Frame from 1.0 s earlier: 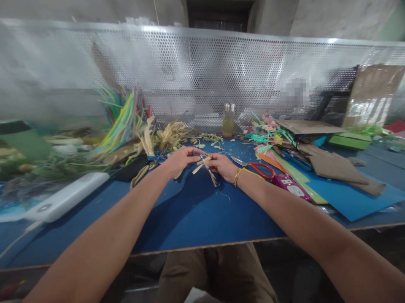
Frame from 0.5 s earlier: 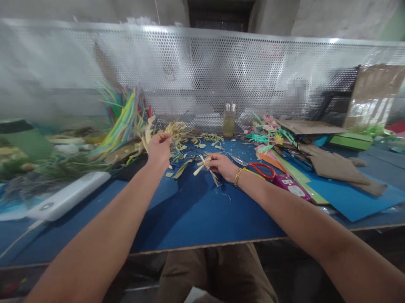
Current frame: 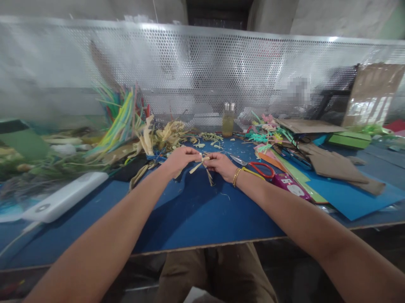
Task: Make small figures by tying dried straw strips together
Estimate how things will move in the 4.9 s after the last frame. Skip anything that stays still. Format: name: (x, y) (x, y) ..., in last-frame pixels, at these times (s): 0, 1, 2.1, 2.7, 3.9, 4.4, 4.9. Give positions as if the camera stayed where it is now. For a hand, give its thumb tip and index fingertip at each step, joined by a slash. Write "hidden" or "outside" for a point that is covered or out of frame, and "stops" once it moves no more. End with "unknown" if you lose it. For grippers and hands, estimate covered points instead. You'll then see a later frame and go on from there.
left hand: (203, 157)/(201, 158) (205, 155)/(200, 160) (207, 160)/(200, 165) (206, 159)/(201, 164) (181, 149)/(182, 147) (186, 149)/(188, 148) (190, 148)/(190, 147)

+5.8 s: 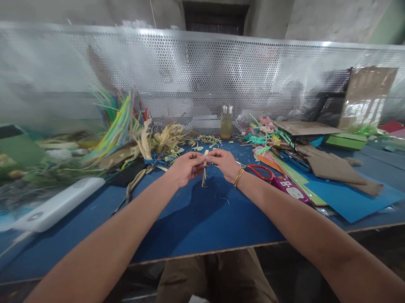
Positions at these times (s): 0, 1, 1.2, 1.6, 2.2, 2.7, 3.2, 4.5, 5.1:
small tied straw figure: (205, 167) (201, 174) (199, 176) (200, 165) (203, 164) stops
left hand: (208, 158)/(201, 158) (208, 169)/(202, 167) (207, 174)/(200, 170) (207, 161)/(199, 160) (207, 158)/(203, 160) (209, 159)/(204, 160) (209, 158)/(203, 160) (207, 158)/(205, 158) (208, 165)/(206, 165)
right hand: (204, 158)/(207, 158) (205, 164)/(208, 167) (203, 167)/(207, 170) (204, 161)/(207, 163) (206, 160)/(210, 163) (207, 157)/(210, 160) (208, 158)/(211, 161) (207, 158)/(212, 161) (210, 162)/(210, 162)

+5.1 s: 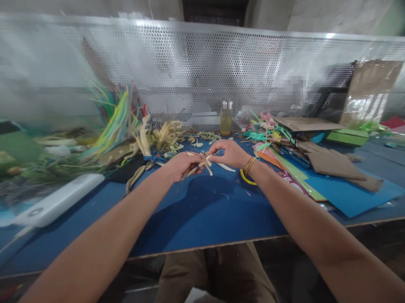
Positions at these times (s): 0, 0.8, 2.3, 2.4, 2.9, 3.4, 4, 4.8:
left hand: (208, 161)/(206, 162) (209, 163)/(206, 163) (206, 164)/(203, 164) (210, 168)/(206, 168) (204, 153)/(202, 155) (204, 163)/(201, 164) (202, 151)/(200, 154) (205, 154)/(204, 157)

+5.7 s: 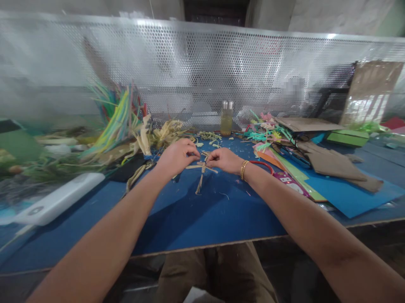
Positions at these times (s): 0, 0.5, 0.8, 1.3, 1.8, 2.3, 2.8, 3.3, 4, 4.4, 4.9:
small tied straw figure: (203, 167) (204, 167) (204, 165) (203, 167) (206, 174) (208, 178) (215, 182) (210, 173) (206, 170) (204, 170) (202, 167)
left hand: (199, 157)/(199, 159) (204, 156)/(203, 156) (207, 157)/(204, 156) (208, 163)/(206, 161) (211, 168)/(211, 169) (213, 173)/(213, 174) (217, 176)/(221, 179) (209, 166)/(209, 167) (208, 161)/(202, 158) (205, 164)/(199, 158) (206, 158)/(207, 157)
right hand: (207, 166)/(208, 168) (208, 166)/(209, 168) (207, 163)/(211, 166) (209, 163)/(211, 165) (208, 149)/(208, 158) (206, 161)/(207, 162) (197, 160)/(199, 163) (213, 152)/(212, 152) (208, 160)/(208, 162) stops

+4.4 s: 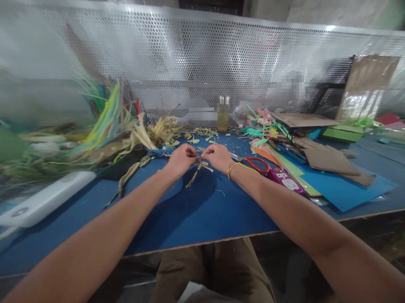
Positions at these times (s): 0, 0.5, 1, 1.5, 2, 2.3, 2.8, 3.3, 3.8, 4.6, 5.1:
left hand: (201, 160)/(195, 154) (202, 155)/(203, 154) (203, 157)/(203, 154) (189, 147)/(186, 143) (200, 159)/(198, 160) (198, 158)/(197, 160) (199, 157)/(197, 158) (202, 159)/(195, 151) stops

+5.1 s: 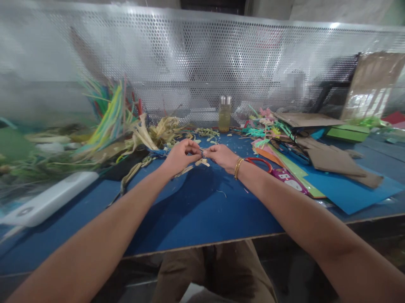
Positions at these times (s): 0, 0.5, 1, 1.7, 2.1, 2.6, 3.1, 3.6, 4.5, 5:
left hand: (204, 157)/(198, 150) (205, 156)/(199, 150) (203, 154)/(198, 149) (203, 156)/(193, 148) (202, 155)/(194, 150) (201, 155)/(201, 156) (200, 156)/(202, 157) (197, 153)/(199, 155) unknown

